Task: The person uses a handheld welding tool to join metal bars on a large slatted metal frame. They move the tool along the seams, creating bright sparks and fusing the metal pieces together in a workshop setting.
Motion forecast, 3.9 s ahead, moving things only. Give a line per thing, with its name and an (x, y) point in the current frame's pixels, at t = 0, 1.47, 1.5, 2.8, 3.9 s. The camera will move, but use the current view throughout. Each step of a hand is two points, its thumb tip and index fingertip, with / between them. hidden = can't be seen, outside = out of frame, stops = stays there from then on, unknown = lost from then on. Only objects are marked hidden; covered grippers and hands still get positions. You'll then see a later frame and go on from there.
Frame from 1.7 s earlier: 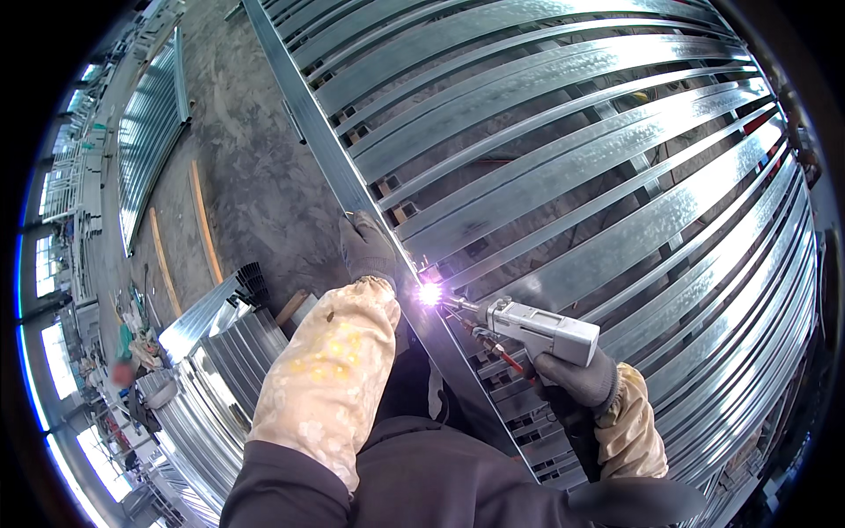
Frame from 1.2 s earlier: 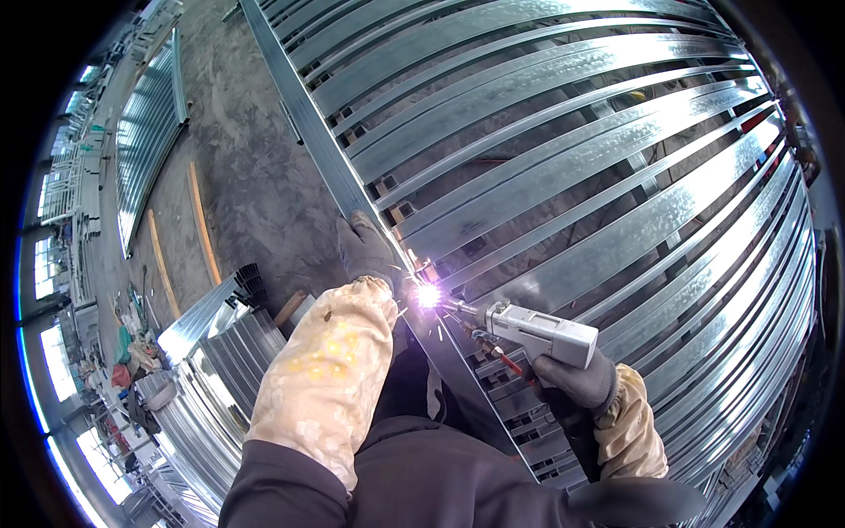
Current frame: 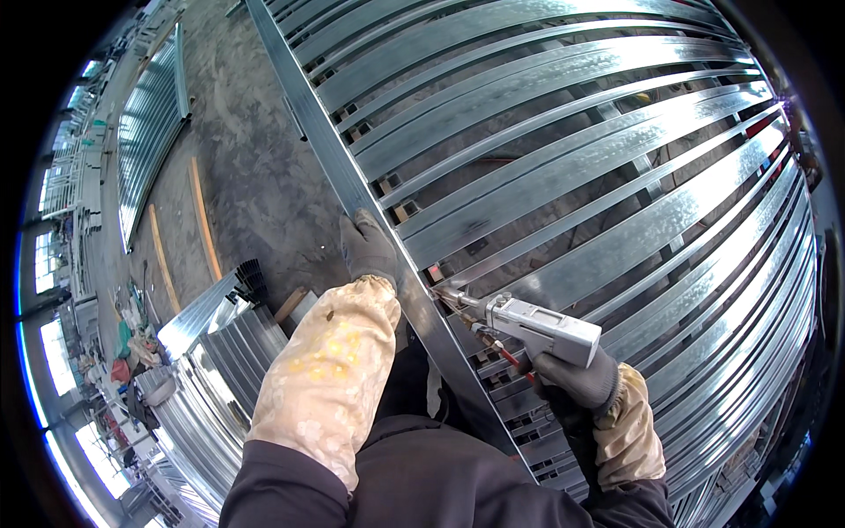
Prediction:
silver handheld welding gun with hose: (543, 330) (538, 336) (539, 336) (564, 358) (532, 347)
left hand: (357, 209)/(356, 213) (352, 209)/(348, 212) (354, 209)/(351, 212) (361, 207)/(360, 212) (468, 344)/(482, 334)
right hand: (537, 360)/(526, 336) (533, 367)/(521, 337) (533, 367)/(522, 337) (551, 392)/(542, 364) (518, 381)/(513, 351)

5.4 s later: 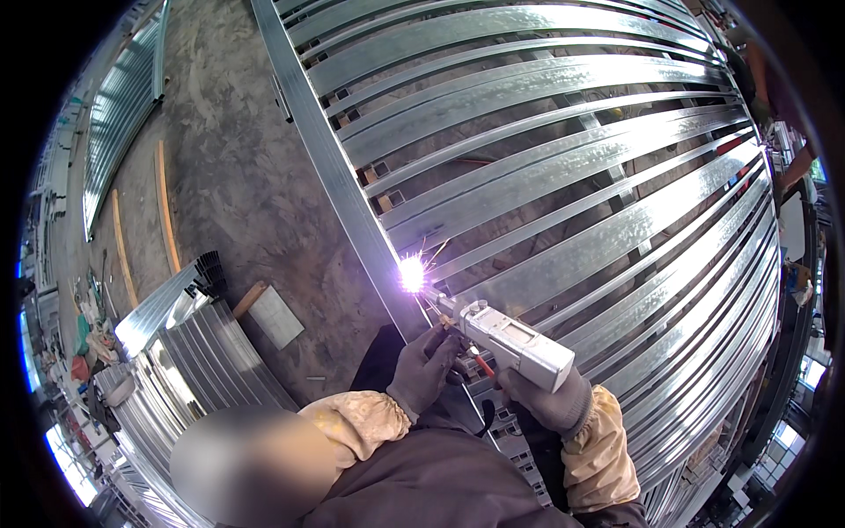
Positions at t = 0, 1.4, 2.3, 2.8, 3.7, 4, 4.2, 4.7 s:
right hand: (506, 376)/(494, 338) (508, 377)/(496, 343) (510, 377)/(500, 348) (512, 380)/(501, 356) (513, 366)/(503, 344) stops

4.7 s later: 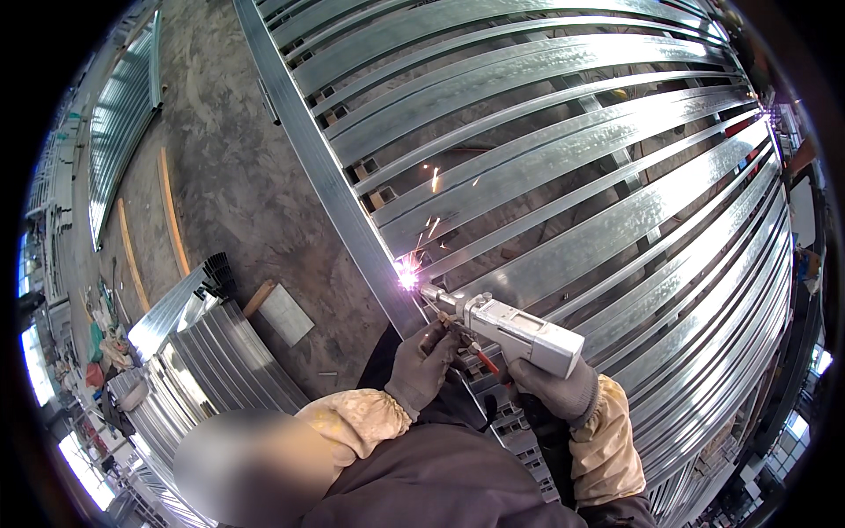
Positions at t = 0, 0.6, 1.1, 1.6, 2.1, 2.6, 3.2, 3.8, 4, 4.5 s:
silver handheld welding gun with hose: (523, 333) (523, 332) (522, 335) (519, 336) (517, 338) (517, 341) stops
right hand: (516, 367)/(503, 340) (512, 366)/(502, 342) (511, 368)/(501, 340) (510, 370)/(499, 337) (508, 371)/(498, 337) (508, 375)/(498, 338) (505, 377)/(494, 340) (498, 385)/(489, 340) stops

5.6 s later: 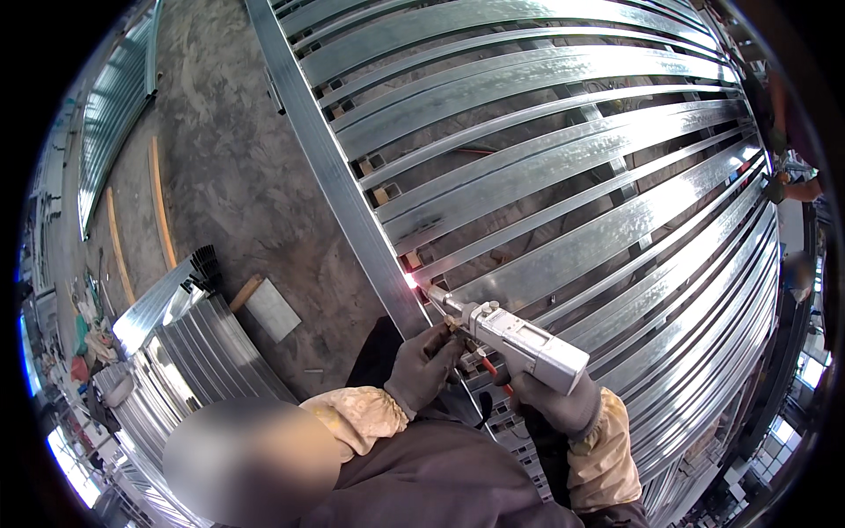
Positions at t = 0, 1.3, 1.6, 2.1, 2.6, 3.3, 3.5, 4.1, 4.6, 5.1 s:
silver handheld welding gun with hose: (528, 346) (517, 341) (515, 343) (515, 344) (513, 347) (557, 369) (555, 369) (536, 355) stops
left hand: (455, 339)/(464, 332) (452, 335)/(460, 323) (451, 336)/(459, 321) (451, 333)/(458, 318) (453, 337)/(461, 322) (472, 375)/(475, 340) (478, 390)/(477, 345) (473, 398)/(469, 354) (472, 398)/(468, 351) (449, 387)/(453, 365)
right hand: (518, 383)/(505, 349) (506, 376)/(494, 337) (505, 378)/(495, 334) (503, 381)/(493, 334) (503, 383)/(493, 334) (551, 398)/(540, 378) (546, 399)/(536, 378) (531, 384)/(518, 355) stops

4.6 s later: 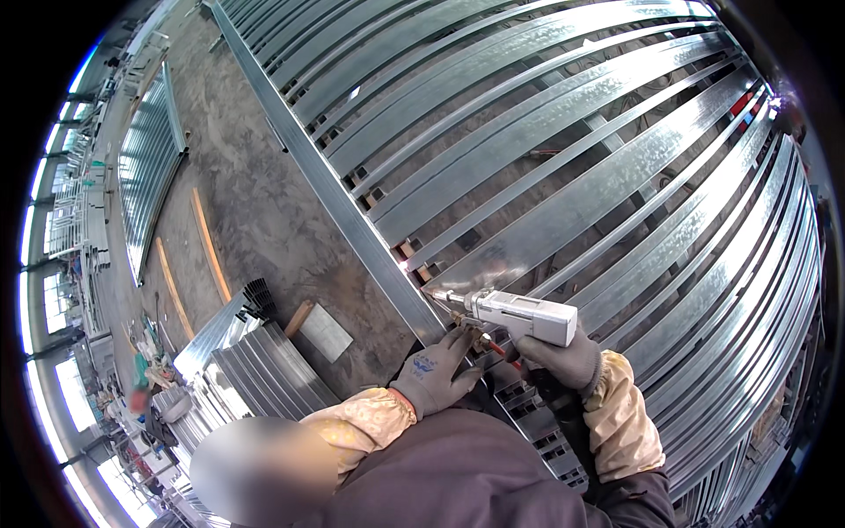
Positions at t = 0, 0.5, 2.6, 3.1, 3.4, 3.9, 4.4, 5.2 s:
silver handheld welding gun with hose: (524, 317) (519, 316) (528, 331) (530, 336) (533, 338) (537, 343) (539, 347) (543, 349)
left hand: (477, 375)/(471, 329) (450, 362)/(454, 342) (432, 354)/(436, 343) (431, 355)/(435, 343) (431, 354)/(434, 343) (432, 353)/(435, 340) (429, 351)/(435, 338) (426, 367)/(429, 350)
right hand: (521, 344)/(509, 313) (515, 343)/(504, 318) (524, 358)/(514, 331) (527, 362)/(517, 338) (528, 366)/(520, 337) (533, 371)/(524, 338) (535, 376)/(525, 344) (539, 382)/(529, 354)

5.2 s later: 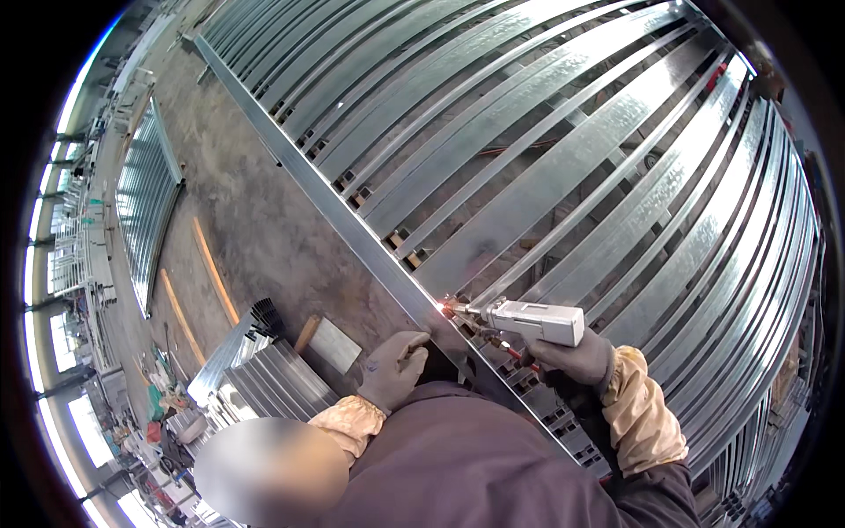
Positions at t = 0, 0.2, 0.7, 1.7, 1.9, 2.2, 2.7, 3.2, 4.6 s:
silver handheld welding gun with hose: (536, 321) (548, 321) (762, 364) hidden hidden hidden hidden (596, 341) (553, 332)
left hand: (427, 354)/(428, 337) (410, 366)/(411, 349) (412, 404)/(412, 386) (499, 448)/(521, 442) (498, 440)/(514, 436) (490, 463)/(500, 453) (417, 325)/(409, 318) (434, 329)/(432, 329) (440, 331)/(428, 331)
right hand: (535, 353)/(523, 328) (546, 347)/(535, 324) (763, 396)/(738, 384) outside outside unknown

